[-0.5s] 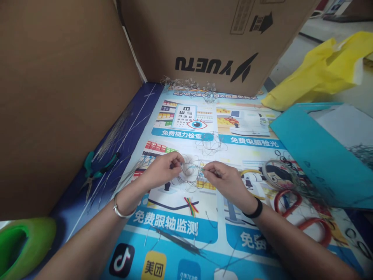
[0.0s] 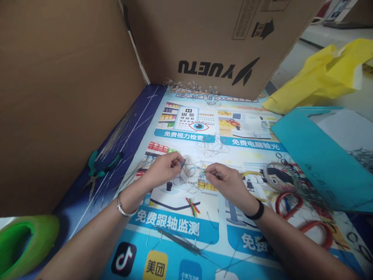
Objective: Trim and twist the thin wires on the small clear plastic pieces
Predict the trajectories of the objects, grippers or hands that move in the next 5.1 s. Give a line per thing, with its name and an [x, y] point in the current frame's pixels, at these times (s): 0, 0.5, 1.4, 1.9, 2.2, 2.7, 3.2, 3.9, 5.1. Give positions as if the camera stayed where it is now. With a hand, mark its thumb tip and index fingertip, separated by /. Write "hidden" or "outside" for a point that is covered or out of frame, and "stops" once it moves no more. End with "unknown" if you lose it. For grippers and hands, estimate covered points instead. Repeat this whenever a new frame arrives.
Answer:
tangle of thin wires with small clear plastic pieces: [191, 174] [191, 175] [192, 180] [192, 181] [193, 183] [192, 184] stops
thin green stick: [208, 172] [208, 172] [213, 180] [212, 182] stops
left hand: [179, 168]/[183, 164] [181, 164]/[181, 167] [183, 168]/[183, 172] [184, 167]/[182, 175] [188, 174]/[189, 176] [175, 166]/[175, 169] [177, 170]/[174, 173] [175, 170]/[174, 173] [180, 171]/[178, 175]
right hand: [208, 174]/[205, 174] [209, 175]/[205, 175] [210, 181]/[207, 182] [210, 183]/[206, 184] stops

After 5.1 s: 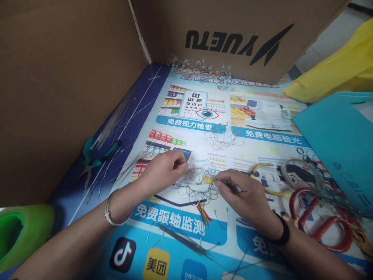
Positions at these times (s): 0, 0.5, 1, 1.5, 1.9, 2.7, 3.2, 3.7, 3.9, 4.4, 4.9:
tangle of thin wires with small clear plastic pieces: [198, 182] [197, 185] [197, 187] [197, 189] [197, 188] [201, 192] [202, 193] [198, 188] [198, 186] [198, 186] [203, 189]
thin green stick: [223, 181] [224, 188] [224, 196] [224, 205] [225, 206] [224, 205] [224, 204] [225, 202] [224, 202] [224, 202] [227, 191]
left hand: [184, 164]/[182, 168] [186, 167]/[184, 171] [188, 168]/[186, 171] [187, 166]/[186, 169] [188, 165]/[187, 167] [192, 187]/[190, 191] [192, 190]/[192, 193] [185, 177]/[187, 178] [186, 175]/[188, 171] [184, 173]/[188, 167] [188, 176]/[191, 168]
right hand: [219, 181]/[215, 183] [221, 187]/[217, 188] [222, 195]/[218, 197] [222, 203]/[218, 204] [223, 205]/[217, 206] [222, 201]/[217, 203] [224, 201]/[218, 203] [225, 200]/[219, 202] [225, 200]/[220, 203] [226, 199]/[220, 202] [226, 194]/[224, 195]

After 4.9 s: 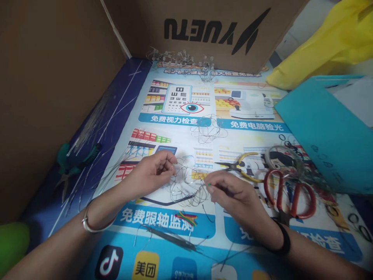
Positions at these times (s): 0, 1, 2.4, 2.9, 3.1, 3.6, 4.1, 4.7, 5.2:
tangle of thin wires with small clear plastic pieces: [188, 185] [193, 189] [193, 189] [193, 189] [193, 189] [192, 190] [194, 192] [189, 191] [189, 191]
thin green stick: [212, 185] [216, 177] [215, 182] stops
left hand: [173, 174]/[176, 166] [178, 178]/[179, 171] [180, 178]/[180, 173] [180, 178]/[180, 173] [180, 179]/[180, 174] [180, 177]/[181, 174] [186, 186]/[188, 189] [176, 166]/[180, 161] [178, 167]/[181, 161]
right hand: [211, 187]/[209, 189] [213, 180]/[216, 184] [212, 184]/[212, 187] [212, 183]/[212, 187] stops

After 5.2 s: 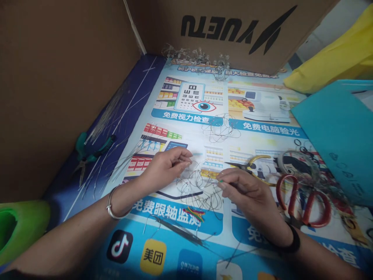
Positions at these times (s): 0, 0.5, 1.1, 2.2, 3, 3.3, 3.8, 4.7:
tangle of thin wires with small clear plastic pieces: [199, 187] [199, 187] [203, 187] [208, 192] [208, 188] [210, 188] [211, 190] [207, 184]
thin green stick: [224, 182] [223, 182] [227, 179] [227, 174] [227, 175] [227, 175] [228, 175] [233, 174]
left hand: [189, 163]/[192, 157] [190, 167]/[193, 159] [187, 167]/[192, 162] [217, 170]/[225, 171] [202, 160]/[204, 164] [202, 163]/[204, 167] [212, 169]/[215, 168] [203, 161]/[208, 160]
right hand: [222, 184]/[223, 188] [221, 185]/[222, 188] [223, 181]/[224, 184] [225, 176]/[225, 178] [224, 176]/[224, 179] [224, 175]/[224, 178] [224, 176]/[222, 178] [231, 175]/[229, 177]

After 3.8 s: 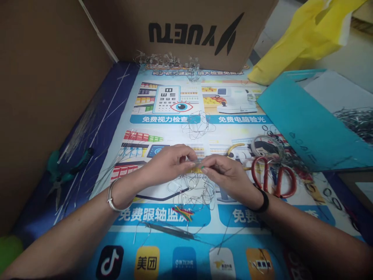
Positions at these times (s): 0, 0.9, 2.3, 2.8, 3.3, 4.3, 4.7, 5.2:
tangle of thin wires with small clear plastic pieces: [195, 184] [190, 179] [191, 178] [193, 176] [194, 176] [199, 176] [203, 179] [218, 176]
thin green stick: [208, 167] [211, 165] [209, 168] [211, 162] [211, 159] [207, 159] hidden hidden
left hand: [193, 164]/[196, 163] [185, 159]/[190, 157] [188, 157]/[188, 161] [190, 158]/[190, 162] [191, 158]/[190, 162] [194, 160]/[194, 163] [199, 156]/[202, 159] [217, 144]/[216, 150]
right hand: [204, 169]/[203, 171] [209, 167]/[207, 169] [208, 168]/[205, 168] [209, 165]/[208, 164] [209, 163]/[209, 162] [206, 160]/[204, 160] [204, 162]/[206, 162] [222, 154]/[225, 152]

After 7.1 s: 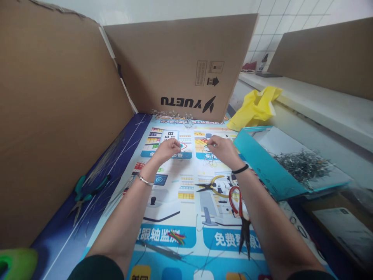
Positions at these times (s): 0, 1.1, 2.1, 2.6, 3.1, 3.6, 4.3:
tangle of thin wires with small clear plastic pieces: [195, 153] [188, 155] [189, 158] [193, 156] [192, 158] stops
left hand: [181, 150]/[181, 148] [183, 149]/[184, 148] [187, 149]/[187, 148] [187, 149]/[188, 149] [190, 150]/[191, 150] [191, 151]/[192, 151] [189, 153]/[193, 150]
right hand: [211, 146]/[209, 147] [195, 151]/[193, 152] [193, 154]/[190, 155] [199, 149]/[197, 152] [201, 152]/[198, 155] [197, 152]/[194, 153] [196, 152]/[193, 150]

